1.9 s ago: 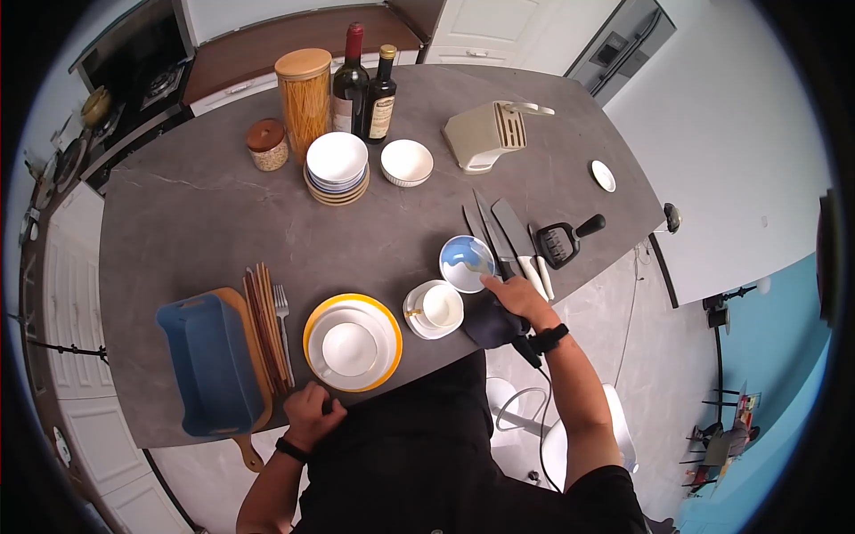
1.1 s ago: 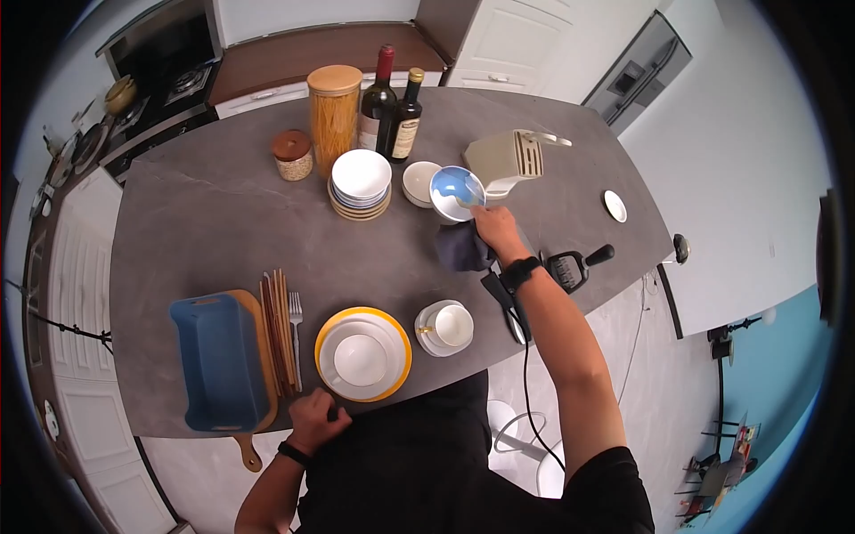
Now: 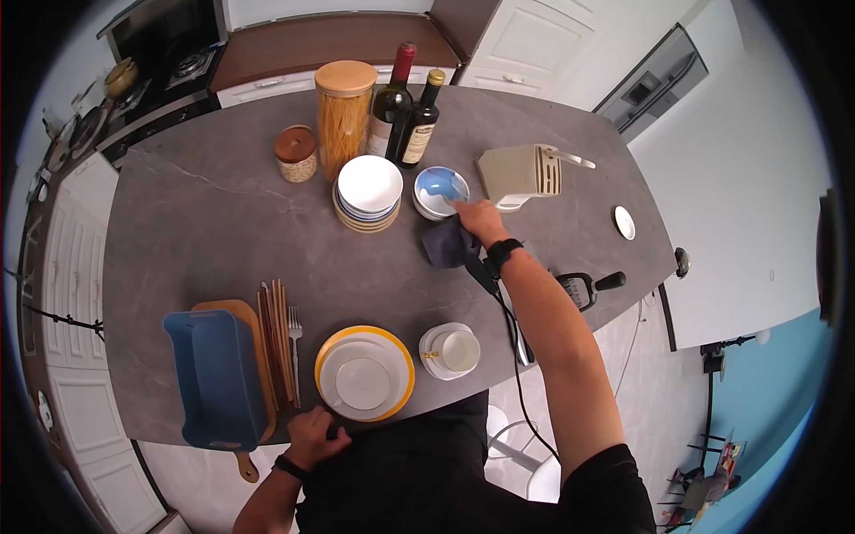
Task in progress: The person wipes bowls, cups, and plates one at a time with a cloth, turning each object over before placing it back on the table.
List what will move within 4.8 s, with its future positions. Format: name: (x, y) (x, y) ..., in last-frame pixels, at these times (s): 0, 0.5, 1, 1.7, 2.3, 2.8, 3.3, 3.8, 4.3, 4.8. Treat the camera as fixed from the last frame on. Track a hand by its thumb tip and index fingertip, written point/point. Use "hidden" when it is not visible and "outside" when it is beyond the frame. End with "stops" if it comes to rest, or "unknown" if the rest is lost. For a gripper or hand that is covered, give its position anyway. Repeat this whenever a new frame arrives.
dark gray cloth: (449, 242) (487, 281) (506, 367) (501, 394) (406, 401) (449, 413) (453, 410) (422, 413) (426, 415) (436, 431)
white fluted teacup: (362, 383) (362, 383) (364, 381) (358, 375) (387, 422) (414, 412) (416, 412) (394, 409) (393, 405) (410, 443)
left hand: (341, 430)/(329, 427) (338, 424)/(327, 424) (344, 402)/(336, 400) (339, 397)/(338, 395) (386, 417)/(374, 415) (425, 435)/(392, 379) (415, 427)/(386, 380) (378, 390)/(395, 385) (366, 374)/(403, 388) (383, 416)/(375, 420)
right hand: (454, 200)/(466, 211) (508, 237)/(490, 247) (546, 339)/(516, 335) (533, 371)/(515, 366) (398, 434)/(400, 413) (426, 423)/(413, 397) (431, 425)/(422, 405) (401, 436)/(408, 411) (406, 442)/(411, 415) (418, 452)/(407, 430)

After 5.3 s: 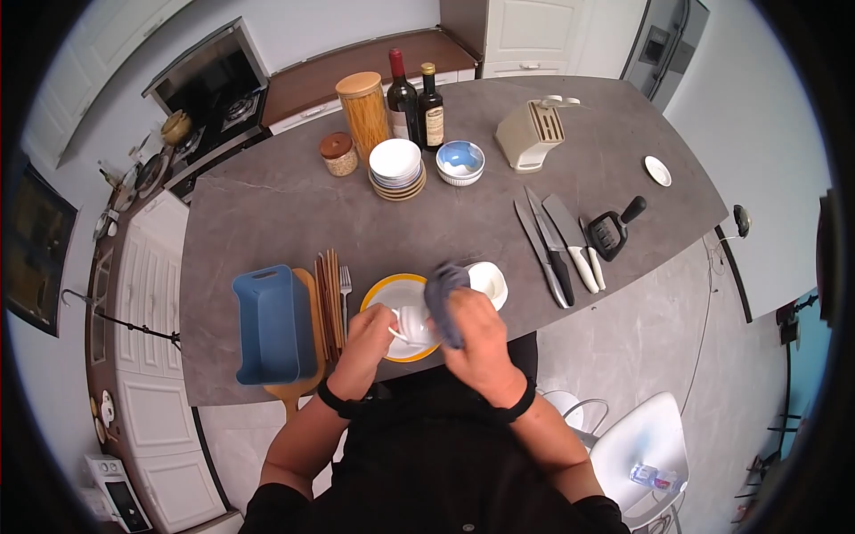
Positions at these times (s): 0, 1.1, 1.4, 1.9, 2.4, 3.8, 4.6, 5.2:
dark gray cloth: (445, 294) (413, 268) (392, 262) (371, 278) (429, 273) (544, 328) (434, 311) (393, 322)
white fluted teacup: (413, 326) (400, 321) (404, 306) (392, 307) (395, 309) (395, 154) (387, 161) (387, 161)
round white saucer: (398, 299) (398, 299) (398, 299) (398, 299) (398, 299) (398, 299) (387, 330) (380, 330)
left hand: (392, 315)/(397, 328) (366, 321)/(368, 333) (372, 320)/(381, 326) (361, 310)/(353, 307) (381, 328)/(380, 329) (383, 155)/(371, 163) (378, 331)/(360, 327) (375, 318)/(384, 324)
right hand: (435, 328)/(437, 301) (434, 265)/(417, 263) (432, 267)/(406, 272) (411, 281)/(388, 282) (428, 282)/(404, 281) (561, 318)/(552, 309) (440, 330)/(452, 327) (412, 337)/(406, 316)

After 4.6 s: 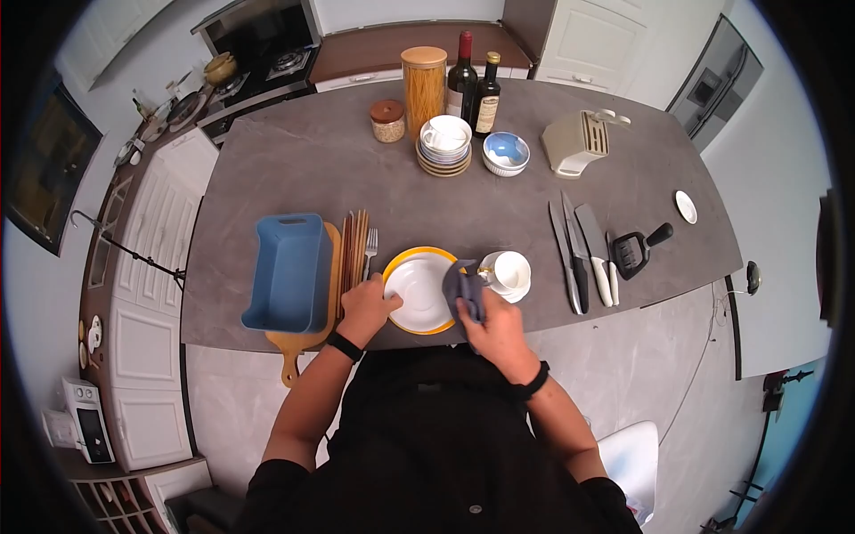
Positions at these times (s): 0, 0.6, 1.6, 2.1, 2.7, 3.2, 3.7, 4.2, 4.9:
dark gray cloth: (462, 287) (417, 291) (387, 297) (435, 251) (400, 288) (487, 261) (446, 279) (465, 254) (466, 254)
round white saucer: (419, 294) (419, 292) (418, 271) (428, 299) (439, 273) (387, 265) (419, 329) (422, 290) (423, 287)
left hand: (397, 299)/(380, 291) (399, 285)/(405, 292) (371, 258)/(405, 264) (400, 291)/(398, 299) (378, 260)/(414, 265) (362, 267)/(378, 257) (401, 296)/(413, 304) (390, 287)/(402, 290) (399, 281)/(411, 281)
right hand: (465, 306)/(477, 306) (432, 310)/(432, 288) (398, 321)/(393, 298) (440, 276)/(442, 248) (407, 319)/(403, 298) (485, 277)/(490, 261) (438, 303)/(432, 288) (450, 269)/(446, 258) (450, 271)/(450, 261)

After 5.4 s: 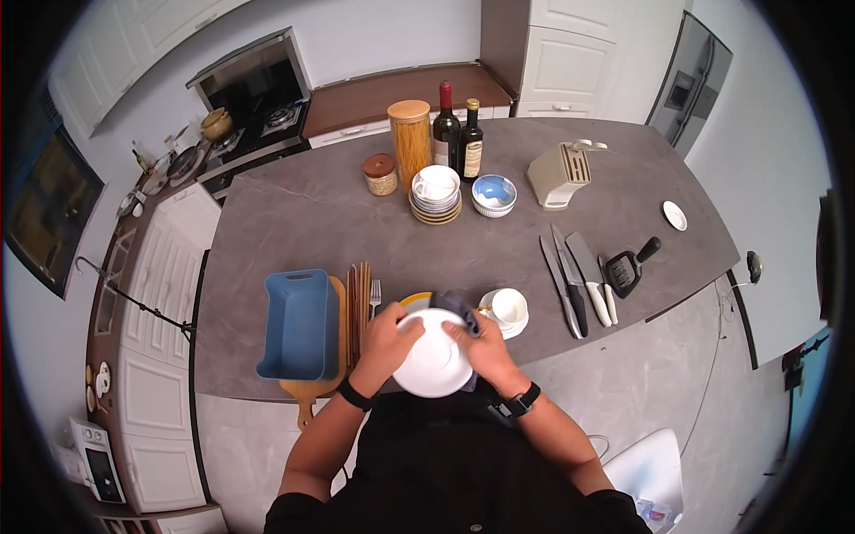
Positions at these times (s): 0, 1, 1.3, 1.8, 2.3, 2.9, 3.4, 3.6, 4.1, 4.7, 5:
dark gray cloth: (454, 306) (447, 377) (466, 361) (508, 326) (522, 235) (508, 227) (506, 230) (514, 234) (507, 238) (527, 244) (525, 260)
round white saucer: (433, 352) (435, 322) (420, 312) (467, 278) (519, 195) (497, 189) stops
left hand: (421, 327)/(410, 324) (414, 300)/(398, 315) (396, 292)/(383, 309) (417, 291)/(409, 298) (392, 356)/(383, 358) (394, 364)/(386, 366) (395, 364)/(386, 366) (396, 364)/(387, 366) (396, 363)/(386, 365) stops
right hand: (446, 325)/(445, 314) (464, 312)/(439, 312) (475, 316)/(461, 315) (504, 278)/(505, 280) (534, 206)/(540, 217) (512, 198)/(525, 208) (506, 197)/(522, 211) (512, 200)/(528, 215) (509, 207)/(519, 220) (528, 213)/(533, 222) (519, 261)/(539, 263)

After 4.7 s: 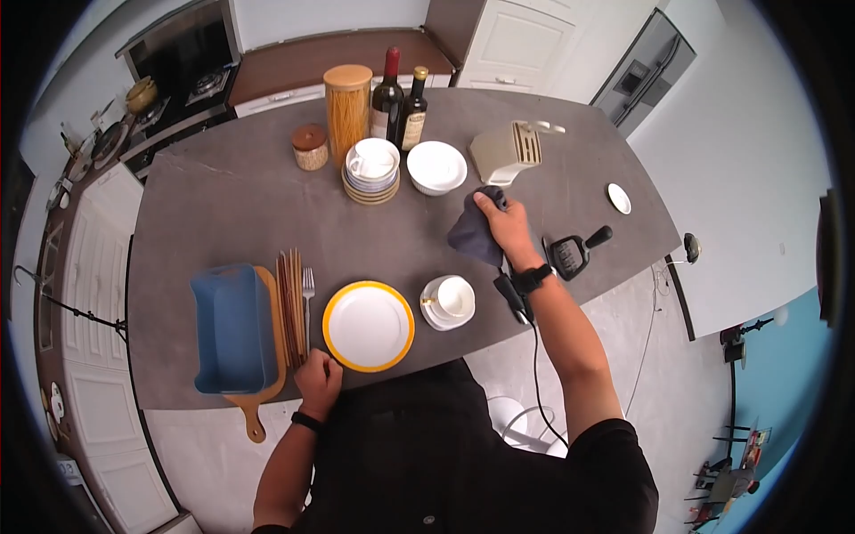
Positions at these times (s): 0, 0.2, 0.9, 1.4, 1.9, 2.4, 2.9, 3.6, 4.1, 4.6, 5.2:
dark gray cloth: (474, 230) (478, 253) (446, 293) (446, 297) (415, 307) (413, 340) (417, 354) (396, 384) (402, 359) (414, 356) (416, 369)
white cup with gold handle: (453, 298) (453, 298) (446, 302) (440, 306) (378, 325) (367, 325) (367, 338) (375, 359) (371, 341) (378, 341) (385, 372)
left hand: (332, 360)/(327, 364) (331, 361)/(325, 364) (332, 359)/(326, 363) (354, 361)/(344, 361) (395, 349)/(367, 299) (373, 352)/(369, 296) (379, 353)/(363, 309) (366, 329)/(385, 344) (354, 336)/(371, 321) (370, 350)/(363, 317) (372, 345)/(360, 337)
right hand: (477, 198)/(481, 206) (472, 255)/(494, 257) (459, 320)/(454, 300) (448, 318)/(451, 302) (395, 328)/(392, 314) (406, 350)/(406, 335) (398, 340)/(388, 329) (383, 400)/(387, 377) (374, 390)/(376, 359) (385, 361)/(381, 342) (389, 393)/(394, 370)

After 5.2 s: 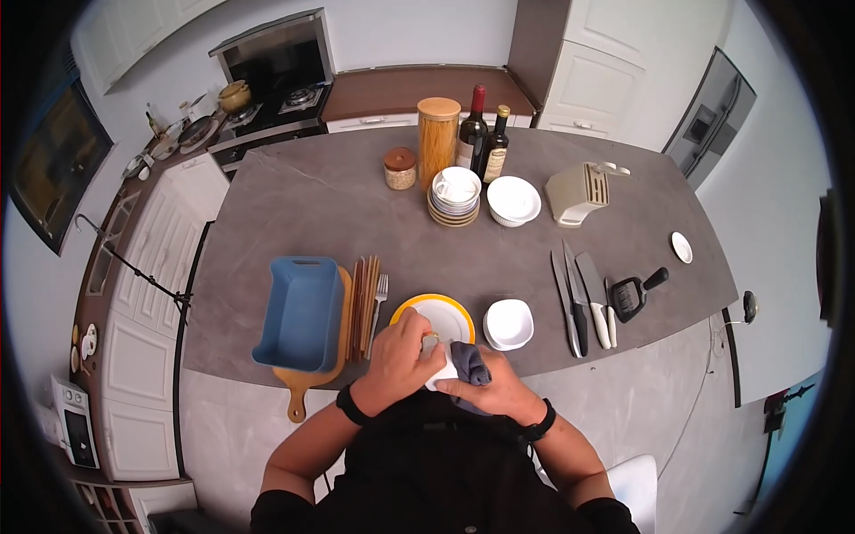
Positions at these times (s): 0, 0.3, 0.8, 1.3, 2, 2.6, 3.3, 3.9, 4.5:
dark gray cloth: (470, 367) (474, 370) (426, 336) (446, 306) (482, 315) (475, 307) (467, 369) (463, 332) (469, 336)
white cup with gold handle: (441, 368) (439, 380) hidden hidden (453, 313) (450, 318) (463, 331) (429, 295) (429, 297)
left hand: (435, 339)/(425, 331) (429, 355)/(419, 366) (434, 331)/(445, 325) (434, 325)/(434, 340) (431, 320)/(431, 322) (439, 317)/(432, 307) (433, 314)/(431, 332) (431, 296)/(413, 311) (437, 307)/(419, 314)
right hand: (441, 385)/(450, 366) (453, 395)/(456, 371) (439, 363)/(440, 331) (451, 323)/(457, 298) (484, 288)/(456, 287) (476, 300)/(470, 285) (466, 313)/(439, 310) (465, 307)/(449, 301) (465, 323)/(453, 321)

